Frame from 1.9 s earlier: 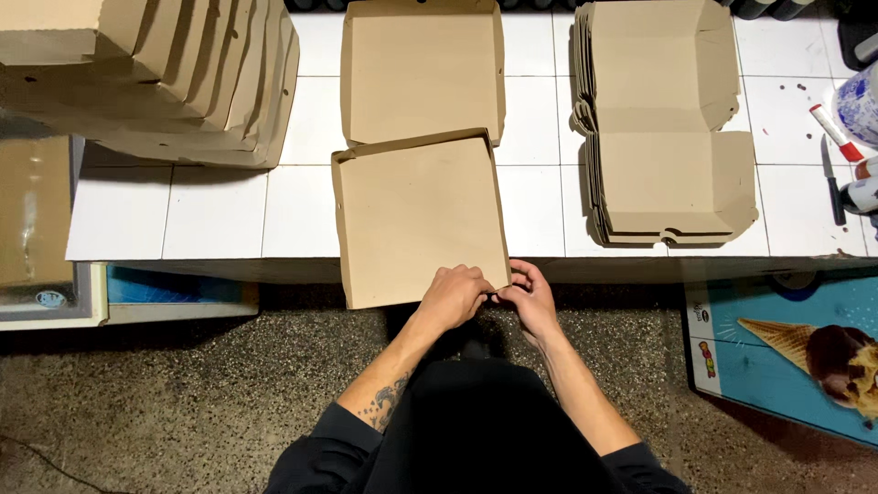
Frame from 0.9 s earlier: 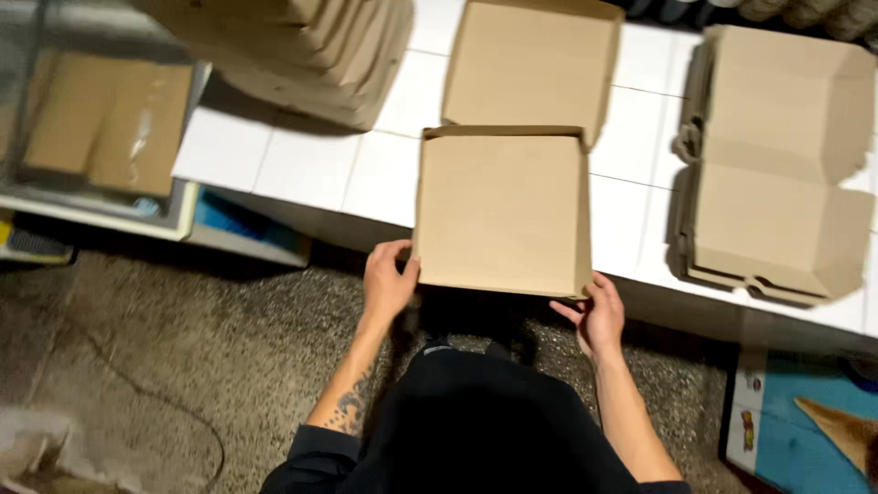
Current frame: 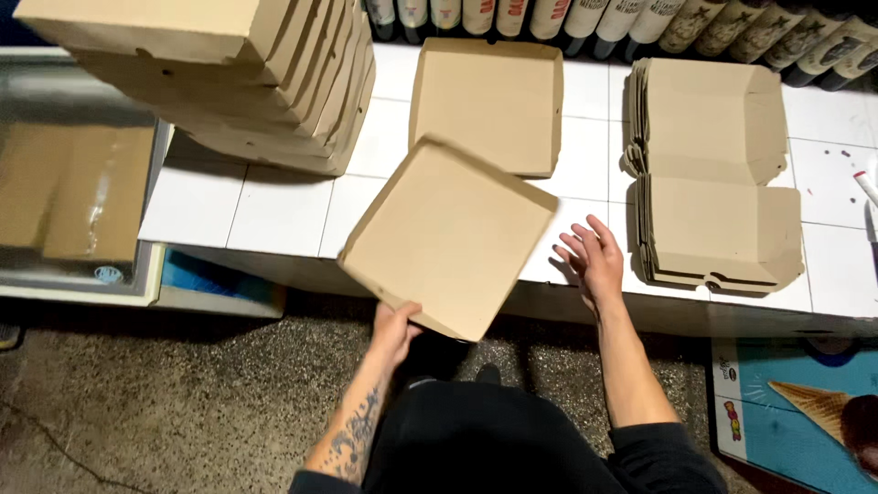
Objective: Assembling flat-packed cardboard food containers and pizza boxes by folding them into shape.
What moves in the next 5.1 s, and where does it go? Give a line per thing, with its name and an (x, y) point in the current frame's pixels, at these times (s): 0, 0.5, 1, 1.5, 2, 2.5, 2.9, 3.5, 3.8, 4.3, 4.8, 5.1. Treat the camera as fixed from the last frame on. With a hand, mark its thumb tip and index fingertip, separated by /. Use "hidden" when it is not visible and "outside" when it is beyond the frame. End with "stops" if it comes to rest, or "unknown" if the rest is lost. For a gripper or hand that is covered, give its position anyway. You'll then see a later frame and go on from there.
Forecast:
brown cardboard pizza box tray: (450, 237) (468, 239) (457, 225) (468, 161) (475, 153) (477, 155) (481, 158) (495, 165) (503, 168) (461, 153) (473, 151) (475, 151)
left hand: (422, 302)/(404, 290) (467, 302)/(458, 305) (457, 315)/(440, 300) (452, 208)/(447, 215) (472, 220)/(470, 242) (495, 203)/(472, 217) (491, 205)/(477, 219) (476, 215)/(469, 225) (408, 201)/(416, 201) (447, 195)/(438, 211) (477, 200)/(468, 210) (474, 198)/(464, 209)
right hand: (588, 230)/(590, 218) (552, 274)/(556, 263) (531, 300)/(550, 259) (526, 232)/(551, 200) (542, 216)/(550, 201) (533, 226)/(568, 194) (552, 230)/(571, 201) (562, 218)/(574, 200) (598, 213)/(599, 192) (553, 195)/(565, 180) (537, 218)/(553, 200) (546, 220)/(551, 205)

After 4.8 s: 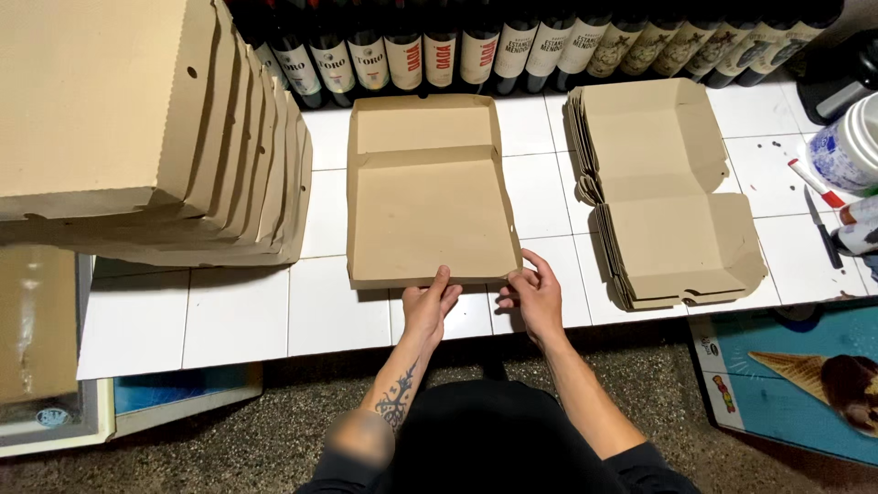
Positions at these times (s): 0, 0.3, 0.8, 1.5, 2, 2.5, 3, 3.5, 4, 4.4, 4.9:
brown cardboard pizza box tray: (432, 217) (434, 217) (444, 225) (453, 222) (478, 212) (425, 224) (428, 223) (431, 223) (439, 236) (455, 238) (427, 235)
left hand: (447, 267)/(438, 273) (444, 266)/(434, 273) (465, 277)/(459, 282) (417, 298)/(381, 277) (412, 289)/(405, 278) (434, 280)/(415, 282) (445, 278)/(425, 284) (440, 278)/(428, 285) (451, 313)/(441, 304) (372, 298)/(371, 285) (366, 320)/(362, 299)
right hand: (511, 277)/(523, 253) (520, 277)/(522, 257) (515, 269)/(531, 249) (541, 269)/(549, 254) (568, 228)/(568, 213) (504, 257)/(511, 237) (510, 280)/(517, 256) (522, 280)/(516, 256) (533, 276)/(528, 253) (548, 293)/(543, 266) (538, 242)/(527, 244)

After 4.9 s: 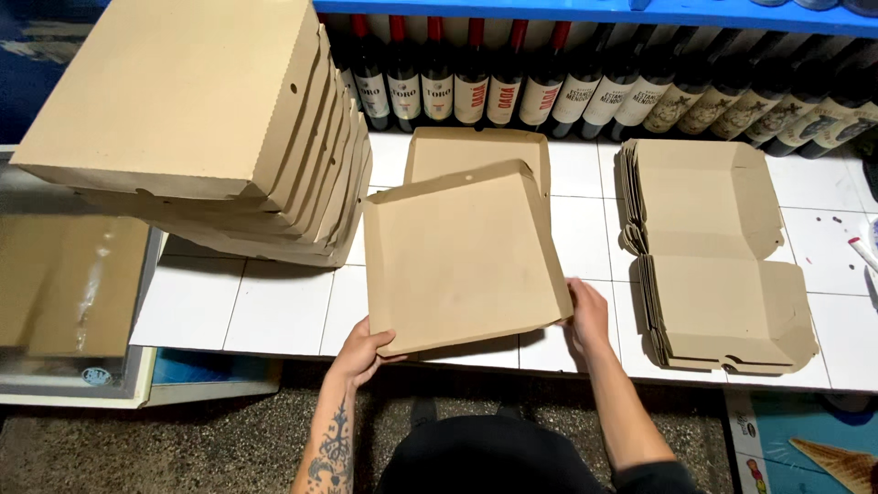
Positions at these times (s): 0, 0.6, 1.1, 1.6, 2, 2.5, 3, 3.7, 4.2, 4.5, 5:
brown cardboard pizza box tray: (465, 259) (459, 262) (467, 207) (491, 190) stops
brown cardboard pizza box tray: (477, 174) (467, 231) (506, 310) (558, 353) (568, 334) (512, 256) (483, 241) (470, 243) stops
left hand: (395, 332)/(394, 311) (388, 344)/(390, 311) (393, 276)/(397, 258) (419, 235)/(410, 233) (424, 241)/(395, 222) (424, 287)/(411, 261) (406, 284)/(386, 273) (507, 314)/(494, 320) (508, 323)/(504, 321) (516, 321)/(503, 308) (527, 330)/(501, 311)
right hand: (573, 282)/(561, 283) (553, 264)/(553, 270) (593, 341)/(597, 328) (646, 423)/(646, 402) (652, 423)/(660, 397) (586, 331)/(596, 315) (567, 301)/(562, 290) (522, 319)/(525, 309) (519, 313)/(537, 274) (513, 314)/(537, 277) (521, 309)/(543, 282)

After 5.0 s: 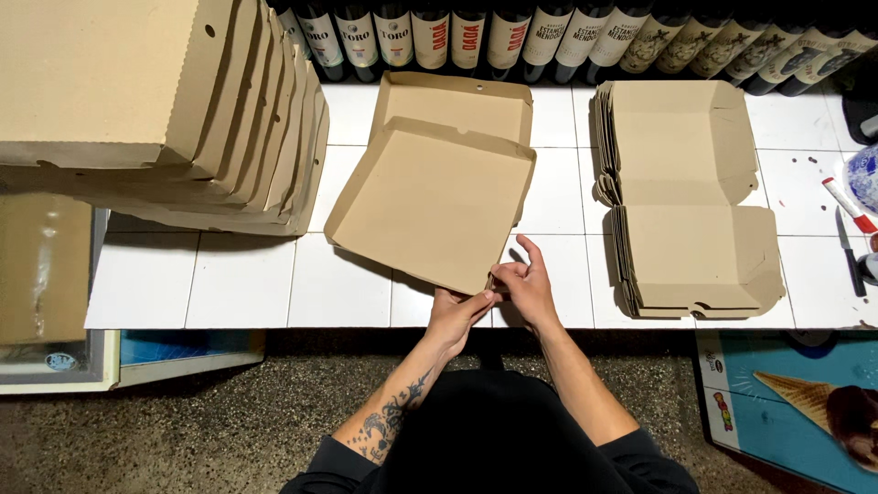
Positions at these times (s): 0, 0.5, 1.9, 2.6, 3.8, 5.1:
brown cardboard pizza box tray: (432, 204) (437, 205) (455, 199) (456, 200) (457, 216) (480, 194)
left hand: (500, 291)/(475, 273) (500, 291)/(472, 275) (485, 293)/(472, 286) (482, 303)/(469, 288) (393, 260)/(391, 248) (459, 298)/(408, 255)
right hand: (494, 270)/(517, 240) (492, 276)/(518, 245) (484, 281)/(527, 245) (489, 278)/(528, 246) (597, 205)/(558, 203) (468, 274)/(484, 270)

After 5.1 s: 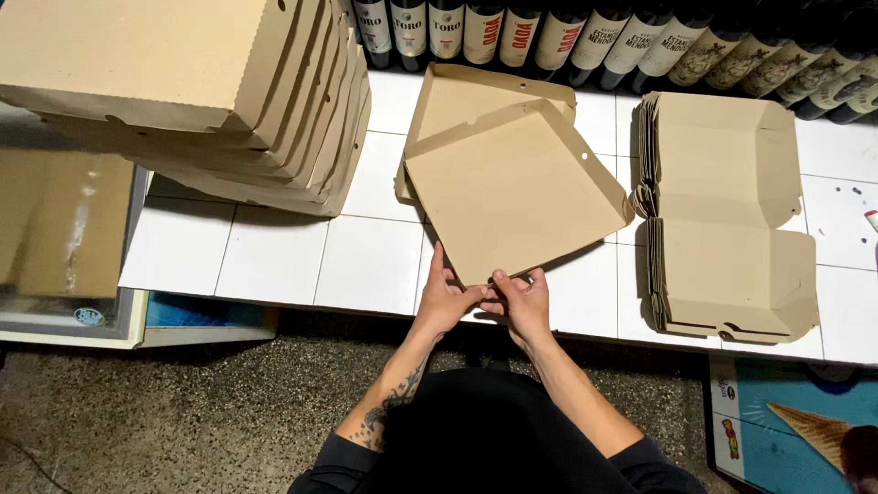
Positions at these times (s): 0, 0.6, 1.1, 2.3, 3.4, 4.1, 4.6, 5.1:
brown cardboard pizza box tray: (516, 192) (536, 193) (497, 218) (534, 208) (534, 198) (496, 220) (515, 214) (530, 218)
left hand: (485, 294)/(437, 246) (480, 303)/(459, 251) (387, 249)/(372, 231) (473, 291)/(447, 245) (459, 273)/(434, 241) (397, 259)/(392, 234) (450, 271)/(426, 244) (467, 301)/(436, 248)
right hand: (496, 270)/(511, 269) (533, 290)/(545, 273) (588, 282)/(578, 245) (516, 274)/(515, 283) (545, 302)/(560, 267) (588, 257)/(580, 229) (523, 289)/(524, 282) (510, 284)/(510, 283)

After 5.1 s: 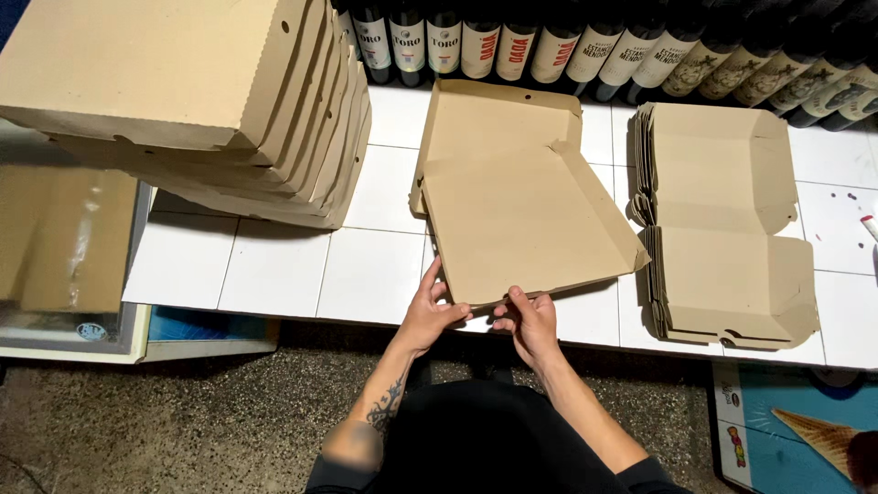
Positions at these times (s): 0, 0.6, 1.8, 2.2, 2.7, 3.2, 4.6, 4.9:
brown cardboard pizza box tray: (498, 154) (498, 154) (498, 154) (498, 154) (498, 154) (493, 148) (577, 211) (499, 207)
brown cardboard pizza box tray: (530, 228) (530, 234) (489, 231) (480, 259) (467, 254) (453, 260) (477, 215) (495, 223)
left hand: (468, 311)/(437, 259) (450, 317)/(438, 260) (397, 303)/(385, 256) (398, 296)/(399, 272) (383, 281)/(386, 259) (367, 293)/(366, 268) (404, 249)/(398, 224) (396, 236)/(395, 228)
right hand: (511, 293)/(511, 293) (517, 300)/(521, 295) (575, 270)/(581, 241) (573, 292)/(574, 273) (562, 289)/(557, 278) (554, 213)/(563, 221) (667, 293)/(700, 271) (584, 265)/(596, 246)

